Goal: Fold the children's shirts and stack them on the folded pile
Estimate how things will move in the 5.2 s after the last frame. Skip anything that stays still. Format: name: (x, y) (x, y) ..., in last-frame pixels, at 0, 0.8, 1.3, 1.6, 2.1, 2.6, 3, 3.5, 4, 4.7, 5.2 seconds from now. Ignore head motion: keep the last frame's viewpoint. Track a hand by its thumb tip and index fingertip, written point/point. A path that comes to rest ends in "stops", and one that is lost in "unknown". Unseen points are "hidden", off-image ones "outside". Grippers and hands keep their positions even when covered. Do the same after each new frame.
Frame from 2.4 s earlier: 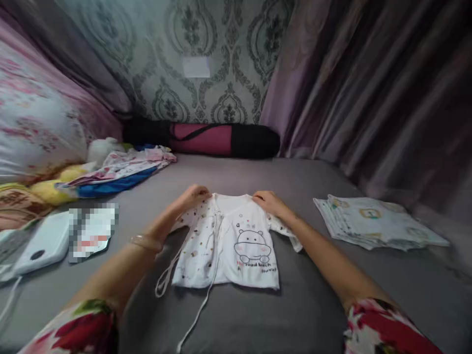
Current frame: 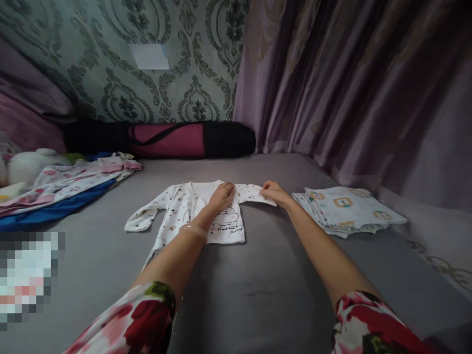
left hand: (234, 190)/(237, 188) (243, 197)/(238, 186) (241, 198)/(238, 186) (232, 189)/(228, 179) (145, 217)/(134, 217) (114, 206)/(124, 205) (127, 198)/(121, 202) (120, 193)/(118, 194) (127, 198)/(115, 192) (195, 239)/(188, 233) (185, 229)/(187, 229)
right hand: (261, 193)/(260, 191) (274, 195)/(270, 195) (244, 199)/(246, 190) (260, 196)/(262, 189) (182, 190)/(176, 187) (168, 195)/(177, 185) (170, 198)/(174, 186) (170, 198)/(173, 186) (174, 189)/(176, 179) (200, 237)/(199, 227) (198, 227)/(196, 224)

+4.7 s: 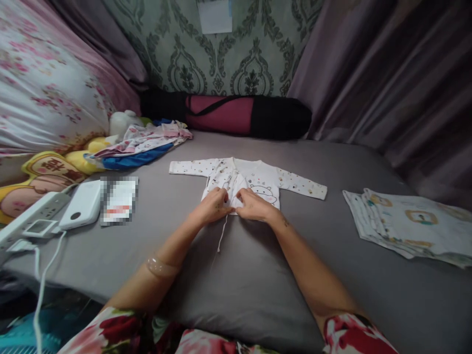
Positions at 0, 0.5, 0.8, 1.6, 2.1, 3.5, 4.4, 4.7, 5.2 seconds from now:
left hand: (233, 209)/(228, 203) (225, 198)/(227, 199) (232, 197)/(232, 194) (244, 208)/(248, 211) (212, 199)/(215, 201) (219, 195)/(220, 193) (193, 210)/(194, 191) (208, 189)/(208, 189) (241, 183)/(238, 183)
right hand: (238, 209)/(237, 201) (237, 200)/(235, 197) (242, 193)/(241, 192) (242, 179)/(244, 175) (245, 177)/(239, 176) (223, 169)/(223, 161) (247, 163)/(242, 162) (236, 205)/(237, 200) (242, 207)/(238, 207)

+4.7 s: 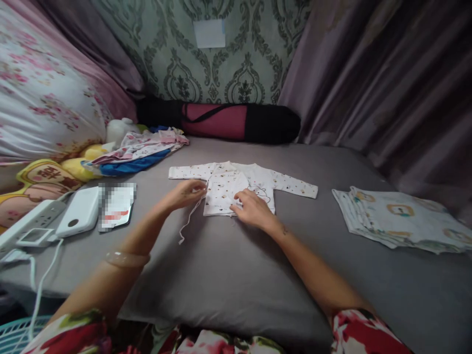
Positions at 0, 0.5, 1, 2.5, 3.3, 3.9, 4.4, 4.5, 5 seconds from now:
left hand: (207, 192)/(207, 191) (238, 185)/(235, 186) (226, 185)/(229, 186) (248, 195)/(245, 182) (250, 189)/(250, 176) (245, 199)/(240, 185) (217, 196)/(213, 186) (208, 202)/(201, 195) (195, 207)/(193, 211)
right hand: (234, 205)/(235, 201) (240, 208)/(236, 207) (236, 214)/(232, 214) (250, 195)/(257, 184) (251, 173)/(254, 166) (250, 188)/(255, 179) (237, 206)/(237, 191) (237, 207)/(237, 193) (213, 210)/(215, 195)

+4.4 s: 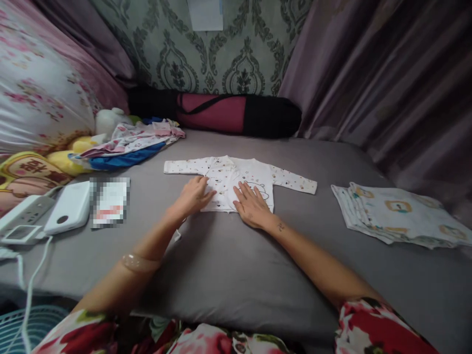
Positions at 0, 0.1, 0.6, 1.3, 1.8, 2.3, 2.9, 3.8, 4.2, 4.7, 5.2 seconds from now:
left hand: (215, 192)/(210, 182) (205, 198)/(197, 190) (192, 203)/(189, 208) (163, 192)/(167, 191) (219, 166)/(220, 152) (206, 195)/(199, 197) (207, 205)/(201, 210) (205, 194)/(205, 198) (230, 199)/(224, 183) (234, 190)/(227, 174) (236, 192)/(228, 177)
right hand: (235, 202)/(235, 187) (235, 203)/(235, 189) (210, 206)/(212, 191) (211, 206)/(212, 191) (211, 206)/(213, 191) (210, 206)/(214, 190) (226, 196)/(227, 183) (235, 197)/(232, 191) (240, 199)/(241, 184) (219, 169)/(219, 166) (219, 163)/(221, 158)

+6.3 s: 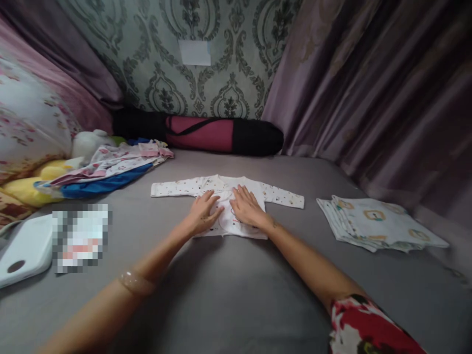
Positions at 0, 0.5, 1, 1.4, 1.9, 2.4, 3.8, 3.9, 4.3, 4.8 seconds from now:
left hand: (222, 208)/(221, 199) (226, 222)/(224, 207) (236, 226)/(235, 210) (242, 206)/(241, 205) (259, 195)/(259, 185) (266, 204)/(260, 184) (229, 182)/(235, 181) (229, 183)/(234, 180) (228, 188)/(229, 183) (214, 199)/(217, 191)
right hand: (230, 201)/(233, 189) (235, 225)/(234, 208) (249, 212)/(253, 198) (289, 192)/(289, 189) (295, 191)/(295, 191) (298, 183)/(300, 184) (260, 183)/(256, 179) (251, 187)/(252, 180) (247, 189)/(256, 181) (236, 188)/(241, 180)

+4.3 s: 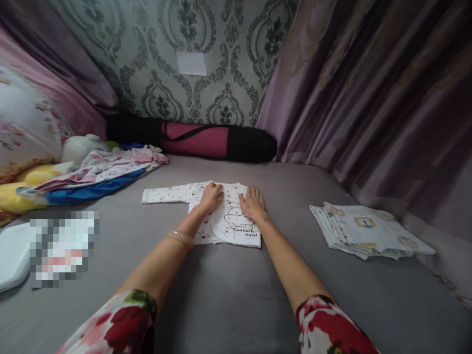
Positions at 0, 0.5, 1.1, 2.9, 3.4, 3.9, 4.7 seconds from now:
left hand: (221, 194)/(223, 188) (207, 206)/(210, 197) (207, 215)/(207, 206) unknown
right hand: (241, 195)/(250, 188) (230, 194)/(235, 186) (213, 198)/(217, 188) (189, 194)/(193, 185) (212, 186)/(210, 179) (234, 180)/(222, 184) (238, 192)/(234, 185)

